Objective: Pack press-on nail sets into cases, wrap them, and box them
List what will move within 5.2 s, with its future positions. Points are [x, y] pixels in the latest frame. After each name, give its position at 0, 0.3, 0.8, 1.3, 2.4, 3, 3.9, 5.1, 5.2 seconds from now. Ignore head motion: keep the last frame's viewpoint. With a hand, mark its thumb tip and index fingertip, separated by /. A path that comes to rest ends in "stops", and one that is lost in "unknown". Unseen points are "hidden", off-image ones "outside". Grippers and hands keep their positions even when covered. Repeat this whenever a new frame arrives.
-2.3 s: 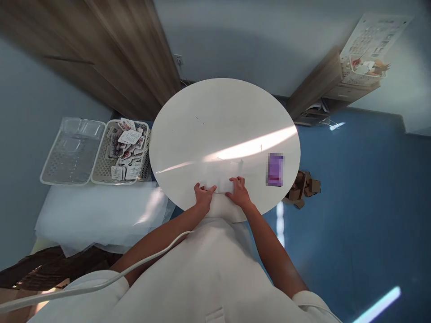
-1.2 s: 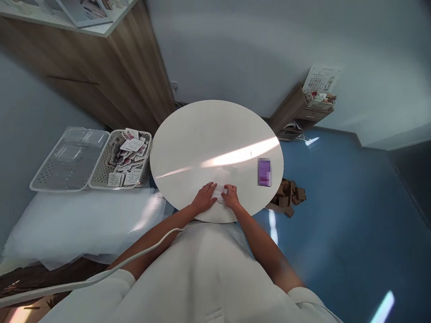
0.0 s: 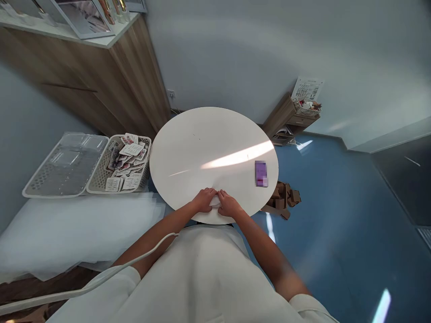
white foam-wrapped nail case: [216, 199] [218, 202] [220, 195] [221, 195] [217, 193] [173, 176] [165, 168] stops
left hand: [210, 208]/[218, 197] [213, 207]/[216, 204] [215, 196]/[213, 195] [216, 197]/[213, 197] [211, 200]/[209, 194] [172, 187]/[167, 180] [168, 193]/[159, 184] outside outside
right hand: [222, 209]/[216, 194] [222, 208]/[218, 203] [226, 191]/[226, 186] [226, 208]/[229, 195] [220, 207]/[222, 193] [174, 189]/[177, 177] [171, 192]/[174, 179] outside/[26, 318] [39, 320]/[40, 308]

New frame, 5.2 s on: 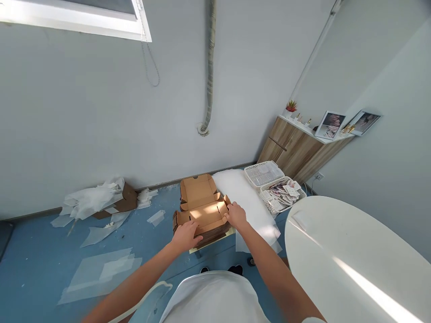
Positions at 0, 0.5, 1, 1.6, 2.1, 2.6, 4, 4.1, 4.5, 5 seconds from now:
brown cardboard mailer box: [201, 206] [202, 206] [202, 204] [208, 209] [247, 215] [333, 269] [361, 300] [360, 298] [355, 297] [359, 296]
left hand: [202, 236]/[201, 227] [200, 231]/[198, 231] [196, 223]/[195, 227] [207, 236]/[212, 239] [222, 227]/[213, 214] [302, 268]/[299, 253] [320, 292]/[327, 295] [319, 290]/[325, 294] [321, 286]/[321, 292] [330, 293]/[353, 283]
right hand: [226, 215]/[227, 210] [226, 209]/[225, 213] [212, 234]/[213, 230] [234, 214]/[235, 203] [281, 231]/[281, 222] outside outside outside outside/[385, 317] outside/[376, 314]

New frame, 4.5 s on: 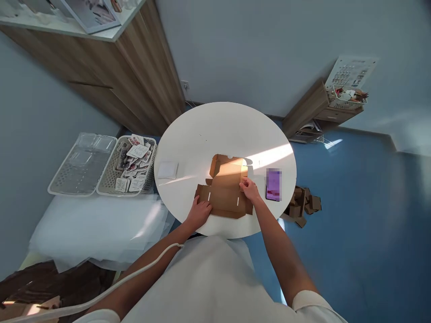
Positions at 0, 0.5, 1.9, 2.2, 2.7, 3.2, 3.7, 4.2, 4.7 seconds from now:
brown cardboard mailer box: [226, 188] [226, 186] [221, 197] [225, 195] [232, 187] [228, 187] stops
left hand: [207, 209]/[211, 210] [213, 206]/[219, 183] [198, 209]/[197, 201] [205, 208]/[206, 201] [217, 195]/[213, 190] [211, 196]/[211, 193] [223, 207]/[214, 181] stops
right hand: [242, 184]/[242, 178] [243, 186]/[237, 184] [225, 223]/[231, 197] [227, 219]/[234, 194] [232, 210]/[238, 184] [233, 211]/[237, 184] [234, 211]/[236, 185] [243, 199]/[254, 184] [239, 198]/[242, 189]

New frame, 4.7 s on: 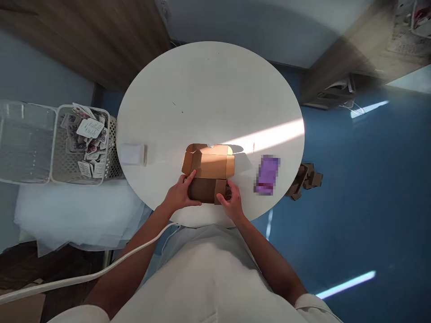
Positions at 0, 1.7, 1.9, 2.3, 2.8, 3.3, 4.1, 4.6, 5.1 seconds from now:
white foam-wrapped nail case: [133, 154] [133, 154] [133, 154] [133, 154] [133, 154] [133, 154] [133, 154] [133, 155] [135, 178]
left hand: [200, 203]/[195, 171] [184, 212]/[188, 193] [184, 210]/[187, 190] [183, 208]/[184, 187] [182, 216]/[187, 194] [181, 216]/[186, 193] [132, 173]/[126, 161] [136, 160]/[131, 150] [134, 183]/[135, 174]
right hand: [220, 195]/[227, 181] [211, 208]/[220, 195] [212, 207]/[221, 194] [215, 206]/[226, 195] [222, 201]/[223, 196] [219, 201]/[226, 195] [153, 192]/[157, 181] [132, 171]/[141, 154] [147, 185]/[152, 178]

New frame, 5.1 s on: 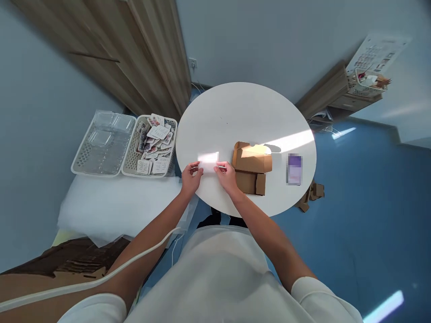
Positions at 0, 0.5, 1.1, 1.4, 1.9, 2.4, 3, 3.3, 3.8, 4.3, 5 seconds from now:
white foam-wrapped nail case: [208, 162] [253, 184] [250, 182] [253, 182] [255, 182] [255, 182] hidden hidden hidden hidden hidden
brown cardboard mailer box: [251, 170] [251, 170] [251, 170] [251, 170] [249, 171] [249, 171] [247, 182] [245, 186] [244, 185] [240, 184] [239, 178]
left hand: [203, 169]/[200, 163] [243, 189]/[244, 182] [244, 193]/[243, 187] [248, 189]/[245, 184] [239, 154]/[239, 161] [232, 157]/[241, 157] [238, 183]/[237, 180] [236, 195]/[233, 182] [233, 198]/[231, 186] [237, 204]/[232, 182] [232, 187]/[231, 177]
right hand: [216, 168]/[216, 165] [258, 191]/[258, 187] [254, 190]/[252, 185] [256, 188]/[253, 184] [279, 159]/[267, 164] [287, 169]/[272, 163] [280, 188]/[268, 183] [264, 199]/[267, 189] [261, 206]/[266, 195] [259, 212]/[264, 193] [267, 192]/[260, 193]

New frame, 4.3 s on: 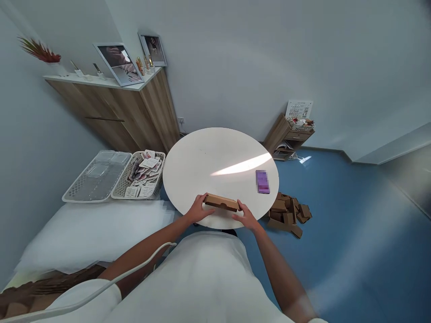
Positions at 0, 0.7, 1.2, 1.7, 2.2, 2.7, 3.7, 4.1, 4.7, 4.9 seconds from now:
brown cardboard mailer box: [222, 204] [222, 200] [224, 203] [223, 204] [221, 202] [230, 212] [266, 227] [287, 205] stops
left hand: [213, 210]/[209, 193] [209, 198]/[209, 190] [209, 191]/[209, 199] [210, 199]/[211, 196] [210, 201]/[210, 194] [218, 208]/[214, 200] [291, 209]/[283, 197] [304, 207]/[300, 198] [247, 199]/[242, 196] [223, 211]/[219, 207]
right hand: [232, 214]/[236, 199] [235, 194]/[233, 199] [237, 195]/[233, 197] [235, 202]/[234, 197] [236, 201]/[235, 197] [240, 209]/[246, 203] [306, 215]/[312, 212] [312, 217]/[320, 218] [263, 195]/[259, 191] [240, 205]/[236, 202]

